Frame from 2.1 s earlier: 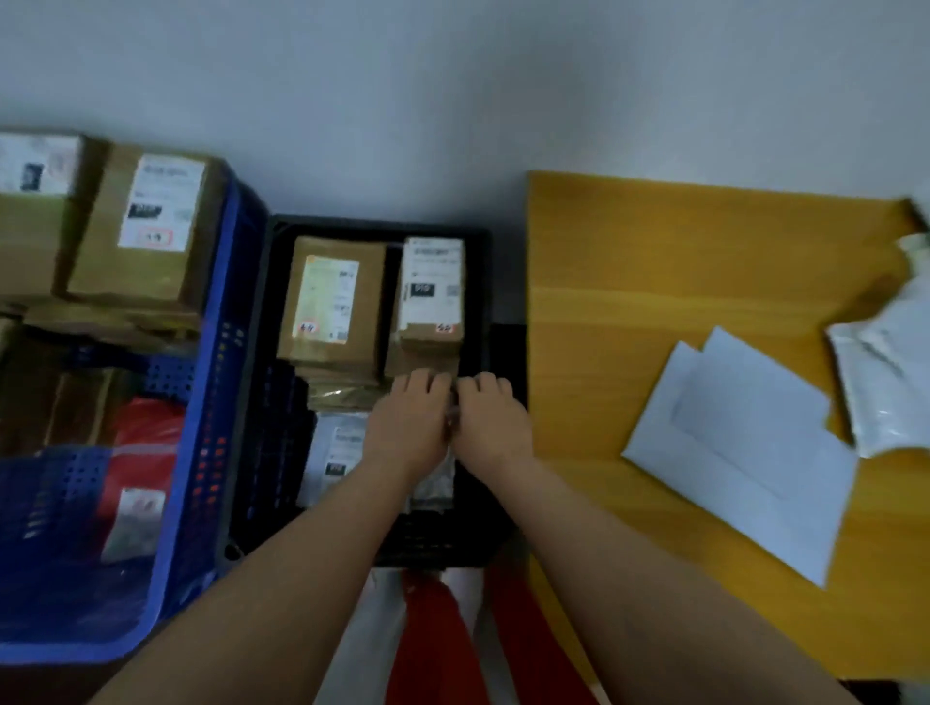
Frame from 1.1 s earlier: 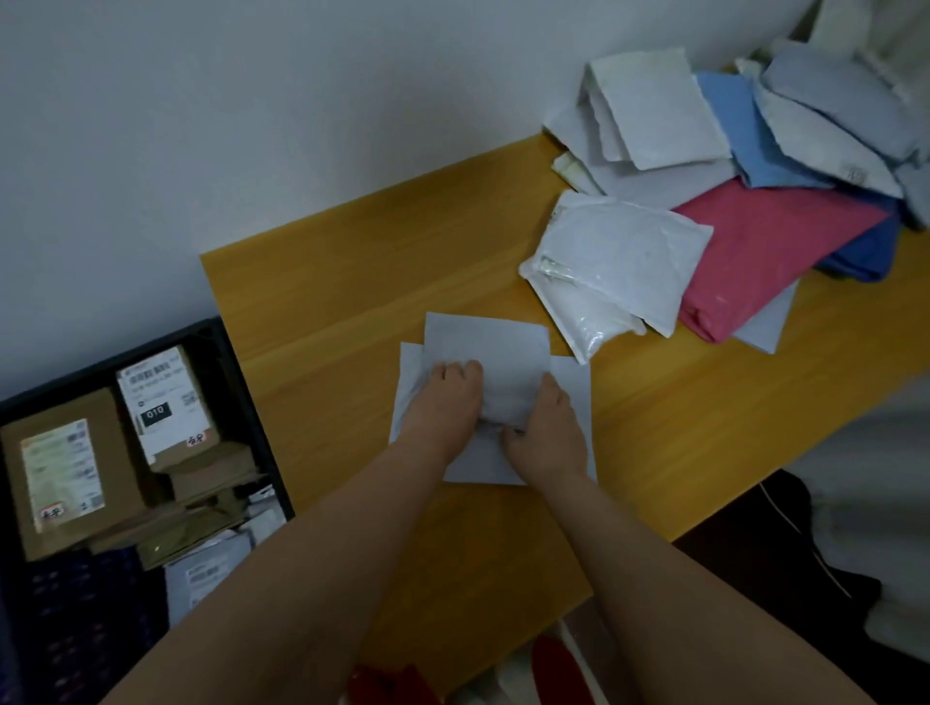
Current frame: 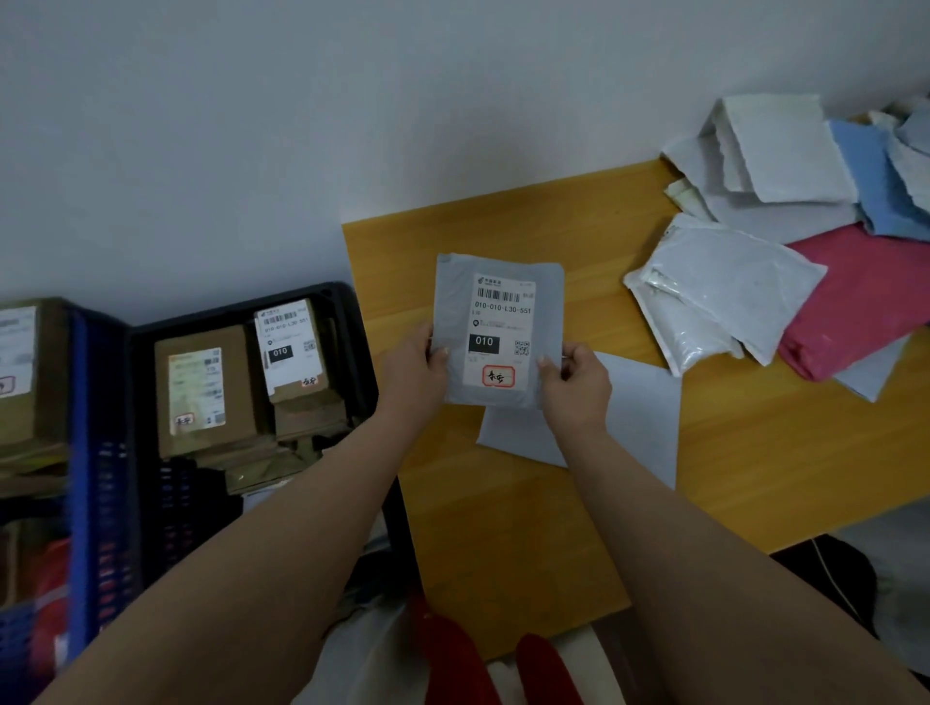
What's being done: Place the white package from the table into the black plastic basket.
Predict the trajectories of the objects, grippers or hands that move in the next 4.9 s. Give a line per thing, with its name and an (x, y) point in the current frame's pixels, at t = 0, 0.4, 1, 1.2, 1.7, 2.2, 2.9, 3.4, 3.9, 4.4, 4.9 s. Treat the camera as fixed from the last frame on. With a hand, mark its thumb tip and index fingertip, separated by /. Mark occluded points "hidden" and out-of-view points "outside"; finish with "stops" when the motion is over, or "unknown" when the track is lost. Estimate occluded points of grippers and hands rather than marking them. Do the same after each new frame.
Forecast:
small grey-white mailer: (497, 331) (346, 391) (261, 530) (270, 536) (284, 534) (273, 529) stops
large grey-white mailer: (610, 419) (610, 419) (610, 419) (610, 419) (610, 419) (610, 419) (585, 408) (584, 401) (500, 280) (500, 282) (443, 317)
left hand: (441, 342)/(445, 329) (283, 423)/(282, 386) (219, 585)/(228, 555) (235, 587)/(239, 565) (254, 586)/(239, 549) (275, 535)/(266, 487) (537, 446)/(533, 383) (532, 418)/(545, 391) (437, 279)/(437, 280) (415, 289)/(422, 288) (371, 365)/(366, 355)
right hand: (544, 355)/(545, 351) (399, 407)/(394, 381) (308, 547)/(296, 532) (309, 557)/(303, 545) (313, 579)/(310, 547) (301, 535)/(301, 480) (543, 436)/(580, 382) (580, 414)/(607, 392) (614, 279)/(659, 260) (544, 302)/(555, 298) (481, 327)/(496, 304)

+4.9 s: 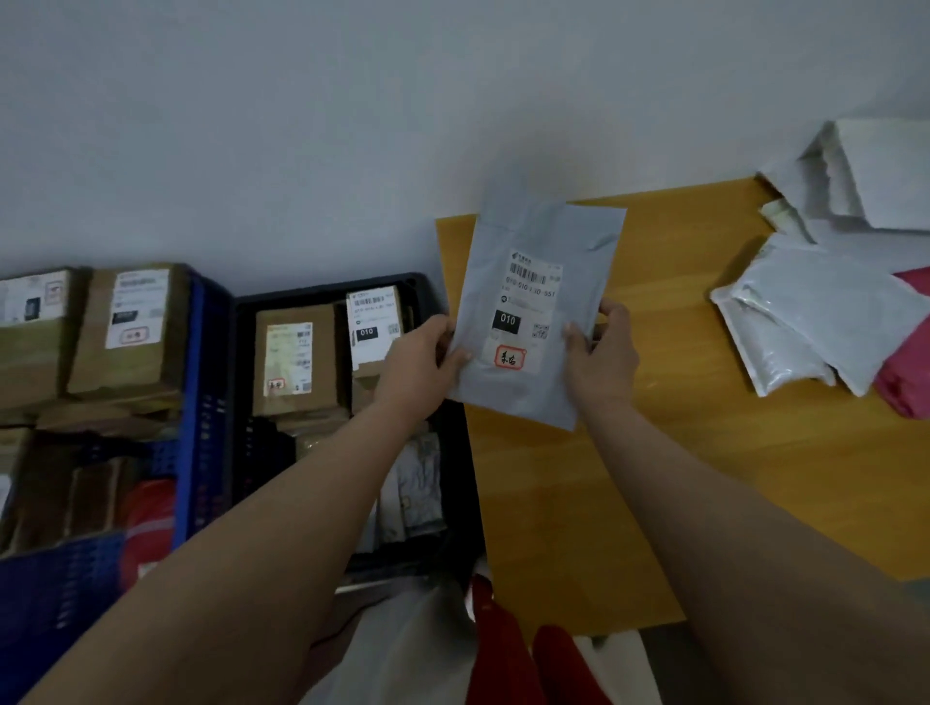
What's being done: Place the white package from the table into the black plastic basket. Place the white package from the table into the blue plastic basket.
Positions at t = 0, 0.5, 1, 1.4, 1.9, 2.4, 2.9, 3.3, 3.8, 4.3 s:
large grey-white mailer: (535, 311) (324, 456) (334, 498) (368, 471) (377, 462) (392, 497) stops
white bubble mailer: (831, 305) (831, 305) (831, 305) (831, 305) (831, 305) (831, 305) (831, 305) (831, 305) (836, 303) (816, 230)
left hand: (467, 348)/(463, 338) (330, 509)/(313, 441) (350, 544)/(342, 496) (370, 523)/(373, 482) (375, 528)/(385, 480) (370, 498)/(370, 469) (476, 390)/(480, 344) (658, 383)/(664, 348) (730, 342)/(736, 305) (703, 305)/(690, 267)
right hand: (574, 323)/(590, 303) (414, 451)/(398, 418) (394, 510)/(399, 483) (410, 529)/(409, 479) (414, 527)/(415, 480) (392, 501)/(402, 471) (473, 395)/(493, 351) (661, 391)/(712, 349) (755, 321)/(827, 273) (801, 268)/(814, 224)

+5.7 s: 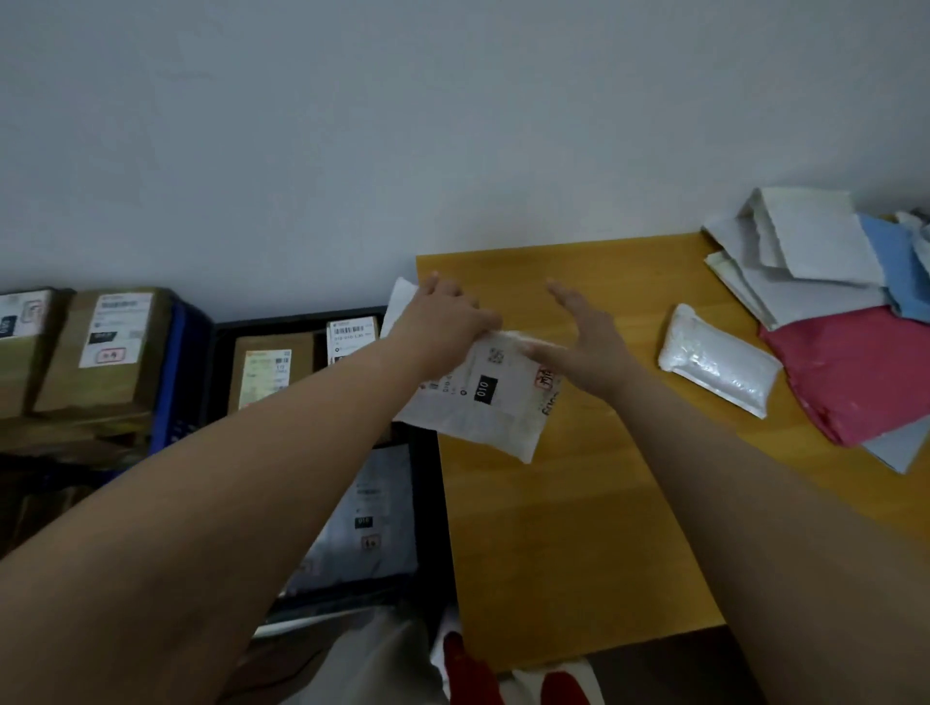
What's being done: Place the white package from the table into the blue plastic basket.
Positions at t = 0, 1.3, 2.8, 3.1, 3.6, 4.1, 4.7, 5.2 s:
white bubble mailer: (477, 378) (401, 278) (156, 586) (189, 600) (198, 593) (198, 593) hidden hidden
left hand: (474, 323)/(497, 319) (346, 321)/(338, 309) (43, 632)/(72, 589) (91, 669)/(121, 610) (14, 637)/(33, 598) outside/(6, 458) (236, 497)/(261, 452) (655, 427)/(667, 388)
right hand: (521, 343)/(548, 288) (450, 315)/(443, 317) (129, 619)/(137, 605) (148, 645)/(164, 642) (102, 613)/(122, 590) (4, 524)/(47, 478) (288, 512)/(339, 466) (699, 456)/(703, 432)

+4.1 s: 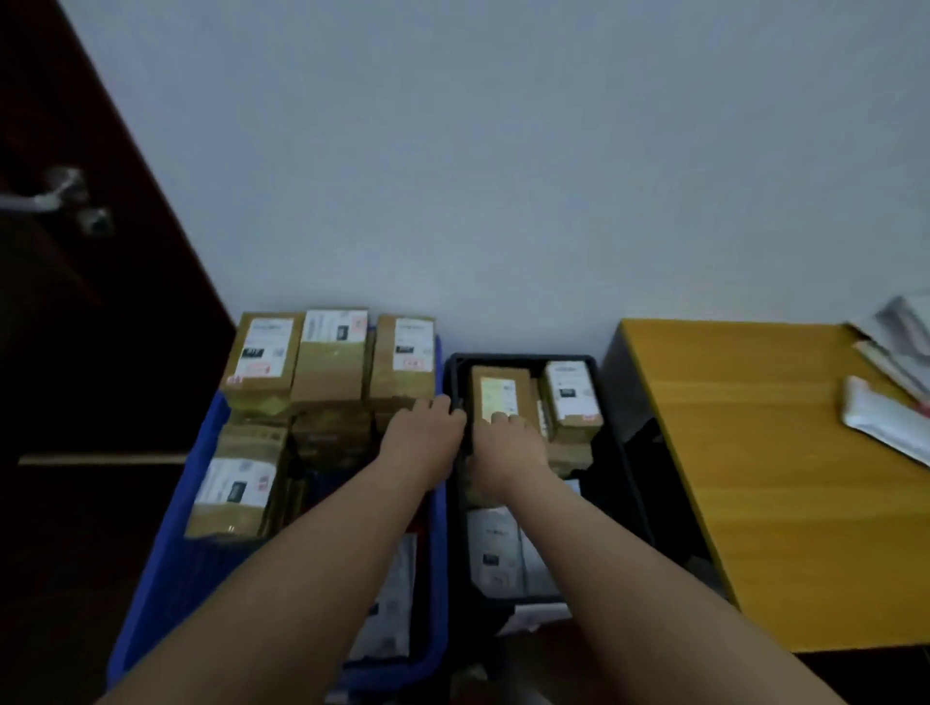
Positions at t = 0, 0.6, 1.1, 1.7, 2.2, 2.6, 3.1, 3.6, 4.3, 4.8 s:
small plump white pouch: (889, 419) (889, 419) (889, 419) (904, 421) (873, 423) (831, 437) (890, 384) (895, 399) (918, 355) (822, 384)
left hand: (449, 446)/(455, 413) (685, 444)/(690, 418) (920, 448)/(917, 422) (903, 415)/(904, 394) (839, 415)/(830, 392) (826, 429)/(809, 397) (883, 383)/(833, 377) (890, 394)/(880, 388) (903, 358)/(870, 337) (799, 390)/(769, 358)
right hand: (468, 457)/(479, 432) (717, 460)/(734, 436) outside (906, 439)/(915, 404) (890, 423)/(881, 402) (862, 453)/(851, 433) (909, 392)/(891, 380) (926, 370)/(906, 365) (918, 389)/(903, 377) (817, 417)/(804, 402)

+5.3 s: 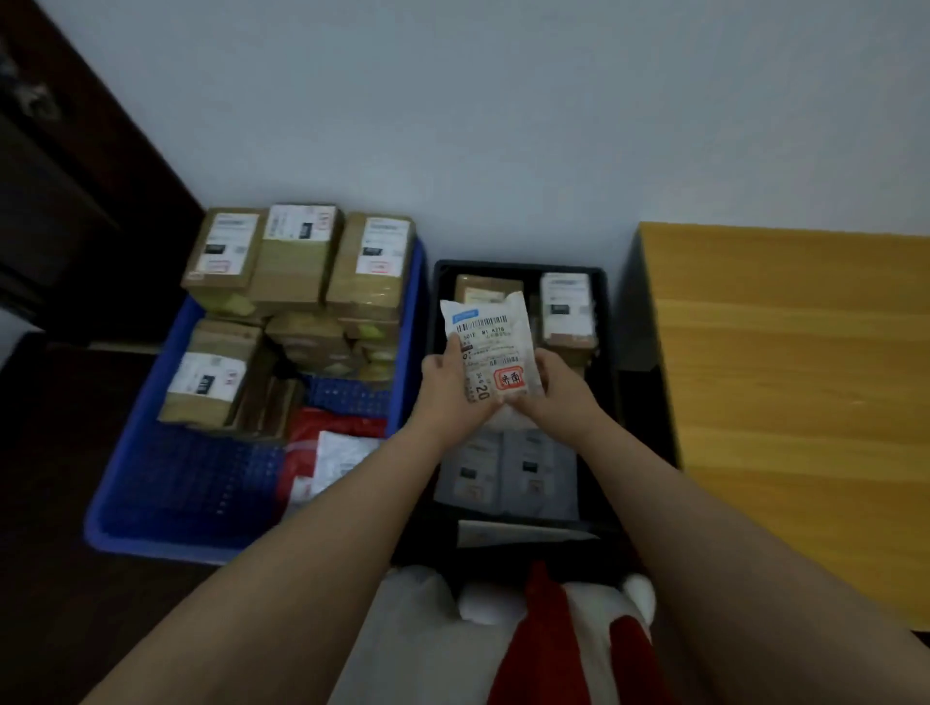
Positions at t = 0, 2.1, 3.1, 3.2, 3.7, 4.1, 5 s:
small plump white pouch: (493, 347) (247, 476) (264, 480) stops
left hand: (508, 394)/(455, 334) (236, 496)/(248, 479) (543, 594)/(591, 534) (655, 674)/(703, 599) outside outside outside
right hand: (502, 395)/(517, 357) (244, 507)/(257, 491) (586, 627)/(611, 556) outside/(748, 634) outside outside outside

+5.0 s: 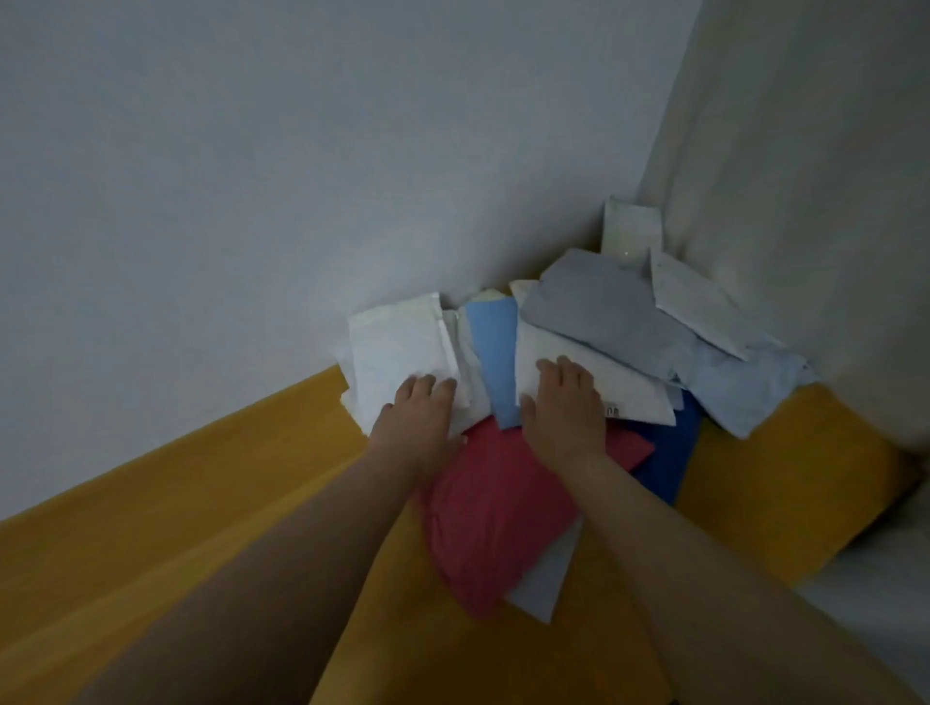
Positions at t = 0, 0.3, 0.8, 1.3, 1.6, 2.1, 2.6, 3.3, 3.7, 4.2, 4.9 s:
white padded envelope: (403, 356) (403, 356) (403, 356) (403, 356) (403, 356) (403, 356) outside outside outside outside outside
pile of assorted mailer bags: (567, 385) (567, 385) (614, 388) (554, 440) (474, 507) (311, 625) (276, 641) (302, 609) stops
left hand: (464, 432)/(450, 373) (583, 315)/(583, 275) (635, 302)/(651, 247) (571, 345)/(566, 295) (486, 403)/(477, 346) (208, 485)/(205, 444) (15, 637)/outside outside outside outside outside
right hand: (527, 392)/(544, 359) (655, 297)/(684, 284) (643, 309)/(686, 304) (581, 352)/(620, 341) (495, 410)/(539, 393) (334, 516)/(402, 485) (245, 537)/(306, 499) outside/(60, 607) outside outside outside

